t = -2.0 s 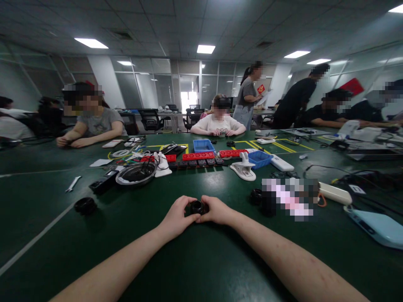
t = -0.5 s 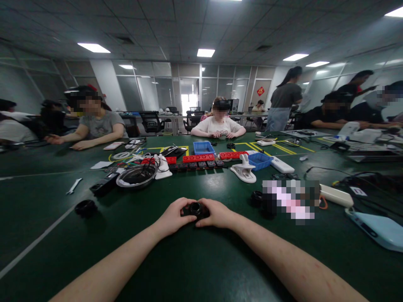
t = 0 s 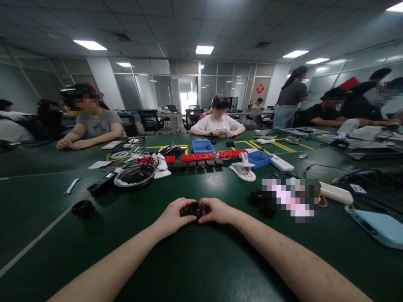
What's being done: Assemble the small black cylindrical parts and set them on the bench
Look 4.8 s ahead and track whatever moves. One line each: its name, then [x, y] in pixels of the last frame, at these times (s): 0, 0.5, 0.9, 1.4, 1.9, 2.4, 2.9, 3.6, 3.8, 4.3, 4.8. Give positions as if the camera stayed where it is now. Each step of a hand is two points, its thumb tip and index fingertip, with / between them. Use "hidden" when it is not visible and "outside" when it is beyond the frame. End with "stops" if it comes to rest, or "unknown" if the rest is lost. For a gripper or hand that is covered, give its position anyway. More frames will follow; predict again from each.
left hand: [195, 218]/[198, 204] [196, 217]/[198, 205] [197, 219]/[197, 207] [196, 215]/[191, 198] [195, 213]/[199, 202] [196, 212]/[193, 203] [196, 214]/[200, 202] stops
right hand: [199, 224]/[200, 213] [198, 225]/[195, 206] [196, 226]/[201, 213] [197, 221]/[196, 203] [202, 219]/[195, 211] [193, 217]/[200, 207] [203, 221]/[194, 205] [192, 218]/[200, 207] [198, 223]/[194, 198] [200, 221]/[200, 210] [194, 225]/[195, 204]

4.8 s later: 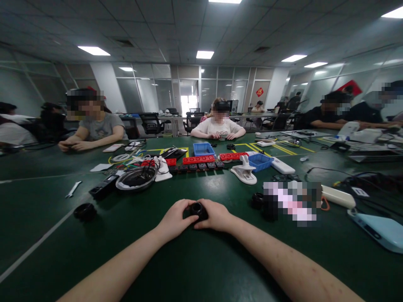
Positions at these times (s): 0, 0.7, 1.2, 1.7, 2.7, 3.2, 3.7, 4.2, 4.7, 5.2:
left hand: [196, 216]/[198, 205] [200, 224]/[201, 211] [199, 218]/[195, 200] [197, 220]/[199, 204] [199, 218]/[200, 205] [199, 216]/[198, 206] [199, 221]/[201, 208] [199, 218]/[197, 207] stops
right hand: [195, 228]/[197, 208] [202, 231]/[200, 216] [203, 225]/[196, 203] [200, 226]/[199, 214] [202, 226]/[201, 215] [194, 227]/[197, 207] [203, 227]/[200, 216] [193, 228]/[200, 212] [202, 228]/[202, 215] [197, 230]/[198, 211]

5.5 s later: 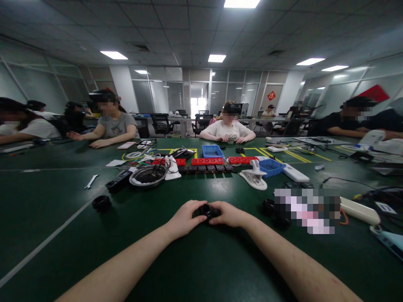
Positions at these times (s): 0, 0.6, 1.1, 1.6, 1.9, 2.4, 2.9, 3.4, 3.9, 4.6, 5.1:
left hand: [205, 217]/[209, 203] [209, 219]/[204, 209] [208, 220]/[209, 207] [208, 216]/[204, 206] [207, 217]/[207, 205] [207, 218]/[206, 205] [207, 219]/[208, 207] [206, 221]/[209, 207] [207, 220]/[206, 209] [207, 219]/[204, 210] [206, 222]/[208, 210]
right hand: [211, 224]/[204, 214] [204, 225]/[211, 214] [211, 225]/[206, 215] [204, 219]/[210, 211] [206, 227]/[206, 207] [210, 224]/[206, 213] [206, 228]/[204, 206] [211, 225]/[206, 215] [204, 228]/[206, 209] [204, 223]/[211, 214] [212, 225]/[206, 218]

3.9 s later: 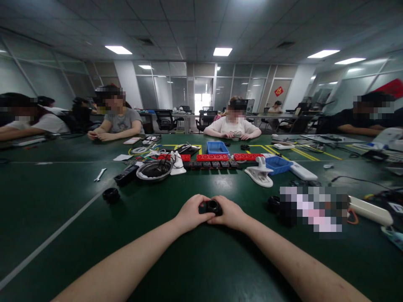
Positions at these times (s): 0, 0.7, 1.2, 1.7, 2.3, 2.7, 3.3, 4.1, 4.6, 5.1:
black cylindrical ring part: [210, 209] [210, 208] [210, 209] [209, 207] [209, 208] [208, 205] [210, 208] [212, 211] [205, 210] [185, 197]
black cylindrical insert part: [212, 205] [212, 204] [212, 205] [211, 202] [211, 204] [211, 201] [211, 204] [212, 204] [212, 202] [219, 202]
left hand: [213, 215]/[212, 204] [213, 213]/[210, 204] [212, 216]/[214, 204] [212, 211]/[210, 202] [213, 214]/[215, 203] [214, 210]/[211, 201] [212, 214]/[215, 202] [212, 217]/[210, 195] [213, 217]/[210, 209] [190, 204]/[185, 198]
right hand: [210, 222]/[211, 204] [209, 217]/[216, 209] [218, 220]/[212, 212] [209, 215]/[216, 206] [217, 219]/[212, 212] [208, 217]/[215, 207] [217, 219]/[210, 210] [215, 226]/[210, 199] [208, 208]/[210, 198] [217, 204]/[219, 200]

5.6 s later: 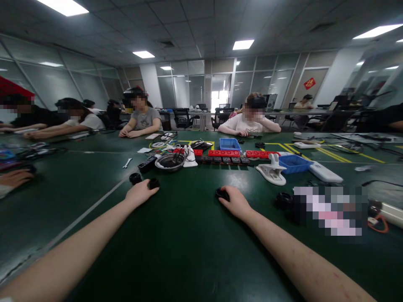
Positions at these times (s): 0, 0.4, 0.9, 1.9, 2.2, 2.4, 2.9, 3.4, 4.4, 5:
black cylindrical ring part: [154, 184] [148, 182] [144, 182] stops
black cylindrical insert part: [222, 195] [222, 194] [221, 195] [216, 193] [214, 193] [189, 189] [136, 171] [136, 172] hidden [145, 177]
left hand: [159, 188]/[153, 186] [154, 187]/[143, 180] [158, 190]/[152, 181] [216, 200]/[217, 188] [218, 200]/[219, 190] [192, 195]/[193, 187] [141, 176]/[138, 165] [142, 175]/[139, 165] [170, 177]/[174, 172] [223, 215]/[222, 187]
right hand: [221, 199]/[220, 192] [221, 200]/[220, 189] [221, 200]/[220, 188] [231, 187]/[231, 178] [229, 189]/[229, 180] [227, 190]/[226, 182] [225, 192]/[224, 187] [225, 193]/[224, 188] [227, 186]/[227, 199] [283, 193]/[279, 180]

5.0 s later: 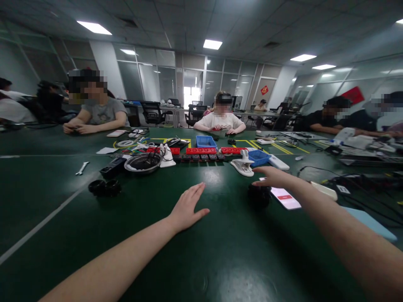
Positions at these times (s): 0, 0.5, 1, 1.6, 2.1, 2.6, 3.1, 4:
black cylindrical assembly: [255, 191] [227, 183] [204, 195] [205, 195] [202, 198] [200, 197] stops
left hand: [208, 210]/[205, 184] [207, 208]/[200, 180] [193, 190]/[184, 172] [203, 203]/[201, 185] [204, 203]/[205, 191] [202, 201]/[198, 191] [202, 201]/[205, 191] [202, 203]/[202, 192]
right hand: [255, 183]/[251, 172] [227, 185]/[224, 177] [213, 178]/[210, 181] [212, 197]/[203, 186] [207, 209]/[202, 200] [198, 207]/[204, 197] [205, 209]/[202, 200] [205, 208]/[200, 198]

